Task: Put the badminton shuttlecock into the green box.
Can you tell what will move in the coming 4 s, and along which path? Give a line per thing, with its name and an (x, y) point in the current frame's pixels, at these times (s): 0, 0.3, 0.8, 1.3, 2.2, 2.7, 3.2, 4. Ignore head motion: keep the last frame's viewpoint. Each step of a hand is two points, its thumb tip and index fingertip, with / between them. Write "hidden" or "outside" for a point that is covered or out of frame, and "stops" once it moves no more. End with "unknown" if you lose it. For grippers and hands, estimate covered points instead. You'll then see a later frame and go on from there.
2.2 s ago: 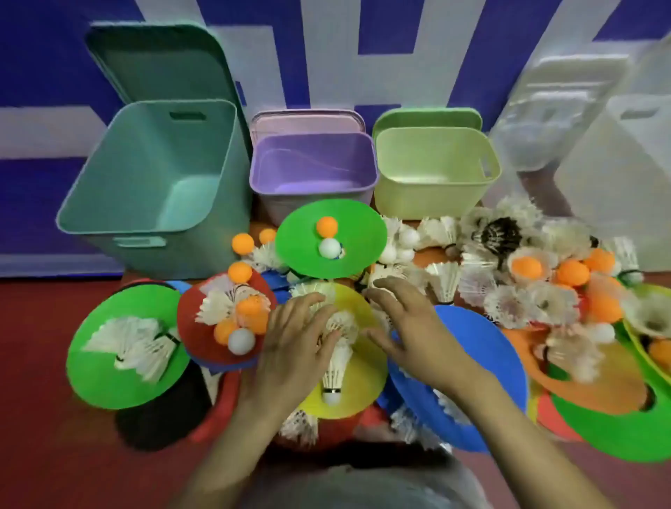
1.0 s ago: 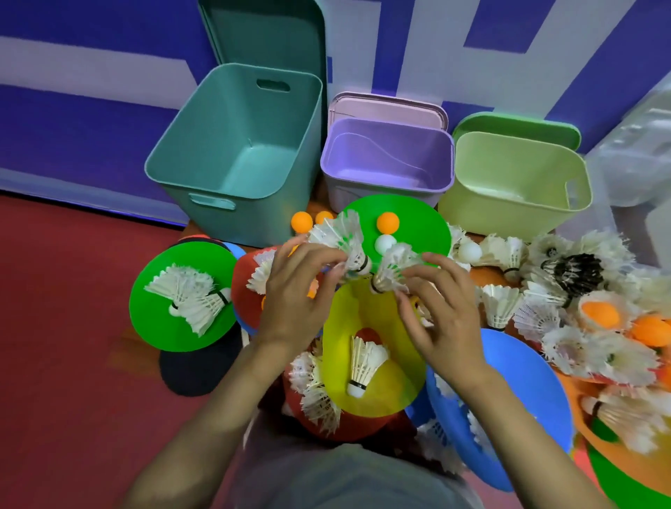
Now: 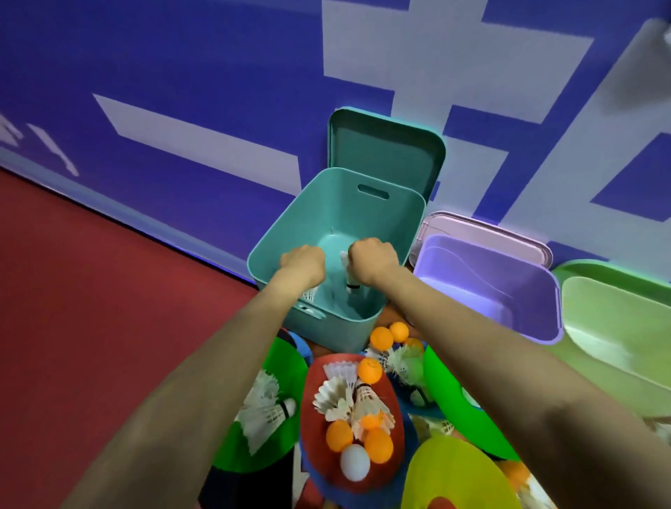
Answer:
white feather shuttlecock: (350, 270) (347, 286) stops
white feather shuttlecock: (262, 390) (262, 390) (262, 390) (261, 392) (309, 304) (314, 290) hidden hidden
white feather shuttlecock: (333, 398) (333, 398) (333, 398) (330, 397) (375, 345) (363, 252) (333, 292) (333, 292)
left hand: (312, 270)/(315, 261) (317, 288)/(319, 274) (273, 423)/(269, 390) (262, 410)/(265, 390) (312, 332)/(310, 330) (315, 264)/(314, 259) (319, 287)/(322, 277) (227, 400)/(223, 370)
right hand: (347, 251)/(357, 254) (334, 264)/(338, 255) (337, 411)/(332, 398) (354, 419)/(343, 415) (383, 381)/(380, 375) (367, 267)/(371, 267) (352, 263)/(351, 248) (278, 437)/(267, 407)

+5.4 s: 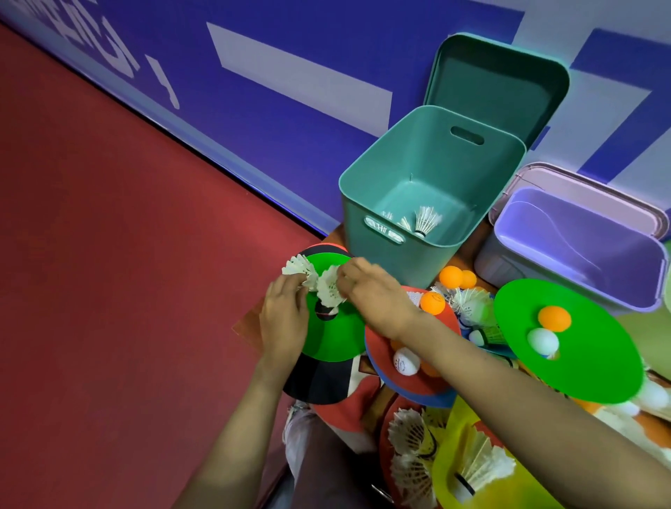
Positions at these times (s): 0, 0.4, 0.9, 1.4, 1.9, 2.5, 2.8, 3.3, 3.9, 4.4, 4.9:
white feather shuttlecock: (301, 272) (342, 223) (397, 194) hidden hidden hidden hidden hidden hidden hidden hidden
white feather shuttlecock: (331, 287) (409, 227) (436, 210) (440, 217) (443, 224) (443, 224) (443, 224) (443, 224) hidden hidden hidden
white plastic shuttlecock: (403, 307) (403, 307) (403, 307) (403, 307) (403, 307) (403, 307) (404, 314) (409, 293) (452, 243) (417, 219) (451, 222)
left hand: (301, 289)/(304, 279) (339, 248)/(346, 240) (391, 180)/(400, 173) (418, 188)/(423, 175) (436, 319)/(445, 298) (403, 313)/(404, 301) (404, 311)/(407, 300) (398, 291)/(409, 280) (428, 264)/(445, 260) (409, 209)/(411, 206) (450, 256)/(458, 240)
right hand: (349, 289)/(349, 292) (417, 245)/(414, 246) (454, 206)/(446, 204) (450, 214)/(451, 212) (496, 315)/(503, 306) (450, 354)/(446, 325) (449, 339)/(449, 332) (451, 335)/(457, 330) (467, 308)/(466, 296) (443, 296)/(441, 284) (455, 311)/(442, 308)

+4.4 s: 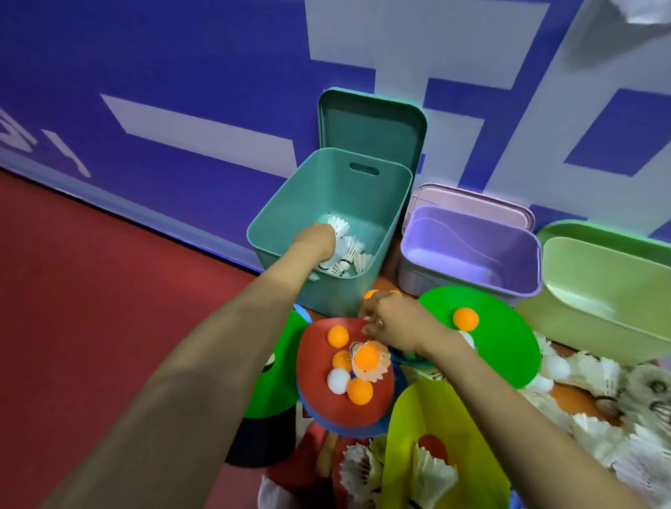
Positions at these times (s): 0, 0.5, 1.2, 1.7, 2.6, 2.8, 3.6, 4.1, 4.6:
white plastic shuttlecock: (333, 252) (355, 253) (355, 253) (355, 253) hidden hidden hidden hidden hidden
white feather shuttlecock: (369, 359) (369, 359) (354, 365) (362, 317) (366, 261) (366, 249) hidden hidden hidden
white feather shuttlecock: (431, 476) (431, 476) (431, 476) (431, 476) (431, 476) (431, 476) (447, 479) (480, 456) (495, 365)
white feather shuttlecock: hidden hidden hidden hidden hidden hidden outside outside (561, 406)
left hand: (322, 245)/(325, 241) (356, 286)/(360, 270) (340, 372)/(350, 349) (358, 331)/(355, 304) (356, 251)/(355, 236) (403, 317)/(405, 306) (468, 482)/(463, 462) (491, 464)/(490, 450) (508, 378)/(497, 369)
right hand: (363, 323)/(361, 311) (378, 333)/(368, 333) (376, 357)/(359, 347) (391, 342)/(375, 299) (384, 251)/(381, 235) (426, 315)/(420, 302) (552, 487)/(553, 468) outside/(548, 493) (578, 375)/(568, 365)

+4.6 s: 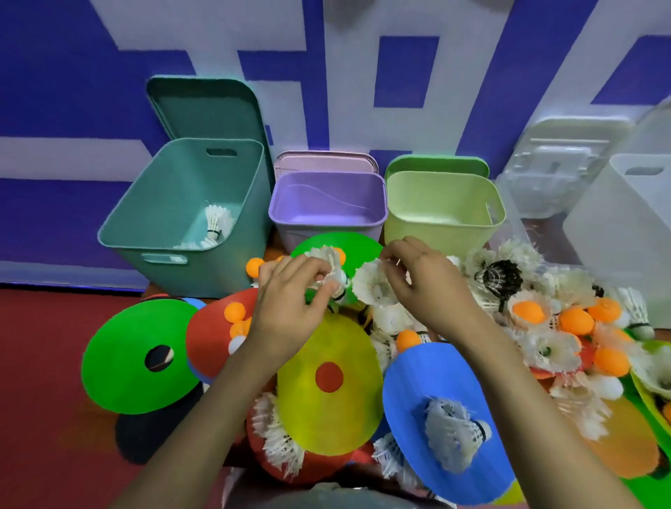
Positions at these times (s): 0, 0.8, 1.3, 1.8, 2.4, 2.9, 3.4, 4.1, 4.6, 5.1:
white feather shuttlecock: (327, 271) (196, 212) hidden hidden hidden hidden hidden hidden hidden hidden
white feather shuttlecock: (374, 282) (208, 203) hidden hidden hidden hidden hidden hidden hidden hidden
white feather shuttlecock: (459, 441) (459, 441) (459, 441) (459, 441) (458, 440) (417, 382) (405, 368) (308, 246) (173, 205) hidden
white feather shuttlecock: (445, 416) (445, 416) (445, 416) (445, 416) (445, 415) (446, 415) (452, 395) (352, 236) (198, 187) hidden
left hand: (332, 275)/(327, 273) (172, 209)/(179, 206) (205, 223)/(205, 216) (369, 330)/(368, 324) (451, 415)/(467, 404) (404, 354)/(419, 360) (401, 346)/(409, 347) (298, 229)/(306, 218) (145, 203)/(158, 187) (197, 218)/(198, 205)
right hand: (381, 256)/(378, 252) (221, 185)/(219, 187) (235, 205)/(236, 197) (397, 320)/(395, 308) (449, 337)/(445, 327) (457, 406)/(446, 389) (454, 369)/(458, 377) (365, 221)/(366, 221) (211, 168)/(212, 167) (221, 198)/(224, 189)

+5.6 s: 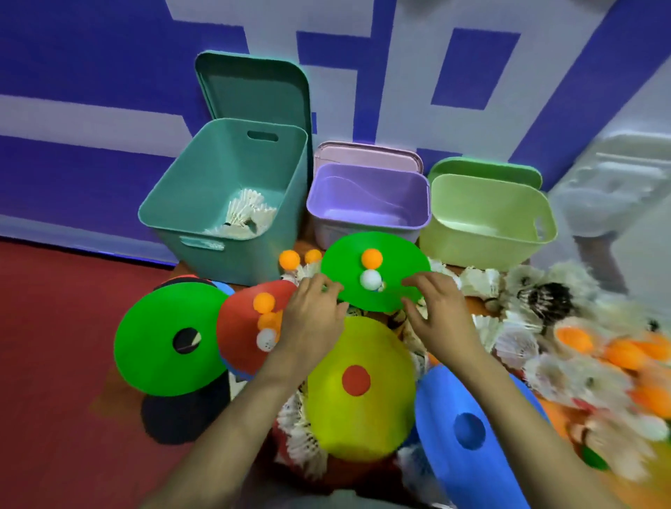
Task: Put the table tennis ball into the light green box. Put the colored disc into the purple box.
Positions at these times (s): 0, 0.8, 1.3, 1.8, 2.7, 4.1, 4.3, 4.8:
orange table tennis ball: (371, 258) (367, 259) (374, 261) (416, 246) (598, 219) hidden hidden hidden
white table tennis ball: (370, 279) (370, 279) (370, 279) (381, 270) (569, 204) (590, 239) stops
green disc: (374, 272) (374, 272) (374, 272) (374, 272) (374, 272) (375, 275) (379, 276) (360, 259)
left hand: (347, 299)/(339, 289) (340, 281)/(331, 252) (363, 274)/(353, 260) (385, 266)/(377, 254) (559, 215)/(563, 201) (340, 286)/(330, 261) (337, 277)/(326, 250) (295, 273)/(300, 259)
right hand: (403, 297)/(404, 286) (360, 270)/(361, 236) (371, 273)/(368, 255) (414, 251)/(406, 241) (595, 220)/(601, 214) (422, 271)/(423, 255) (425, 263)/(425, 247) (399, 288)/(412, 307)

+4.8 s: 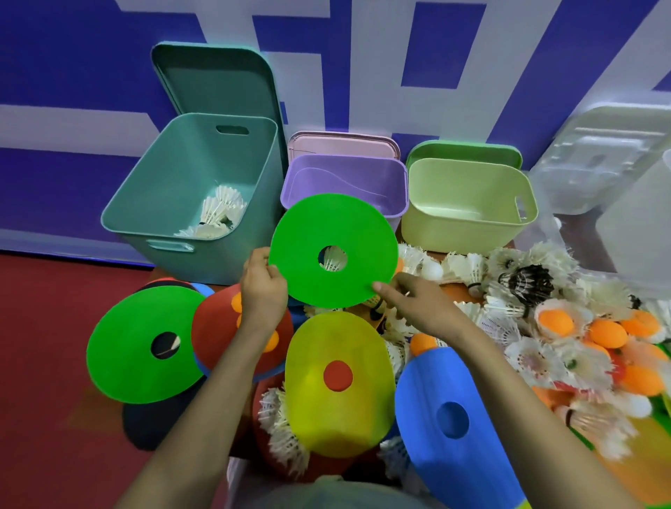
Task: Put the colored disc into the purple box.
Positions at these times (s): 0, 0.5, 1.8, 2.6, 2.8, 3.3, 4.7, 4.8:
green disc: (333, 252) (320, 262) (314, 194) (341, 176) (330, 176) (352, 178) (373, 197) (373, 197)
yellow disc: (339, 381) (338, 384) (361, 296) (364, 175) (350, 193) (351, 185) (370, 208) (370, 208)
blue disc: (454, 422) (454, 422) (454, 422) (454, 422) (454, 422) (454, 422) (432, 355) (424, 321)
left hand: (268, 270)/(272, 256) (269, 281)/(268, 265) (273, 232)/(268, 214) (303, 186)/(295, 174) (312, 196)/(302, 188) (328, 197)/(334, 192) (419, 313)/(407, 322) (406, 278)/(403, 283)
right hand: (372, 280)/(389, 299) (329, 366)/(322, 341) (397, 234)/(394, 239) (395, 178)/(391, 178) (380, 189)/(377, 196) (371, 196)/(374, 201) (478, 292)/(478, 306) (473, 259)/(472, 272)

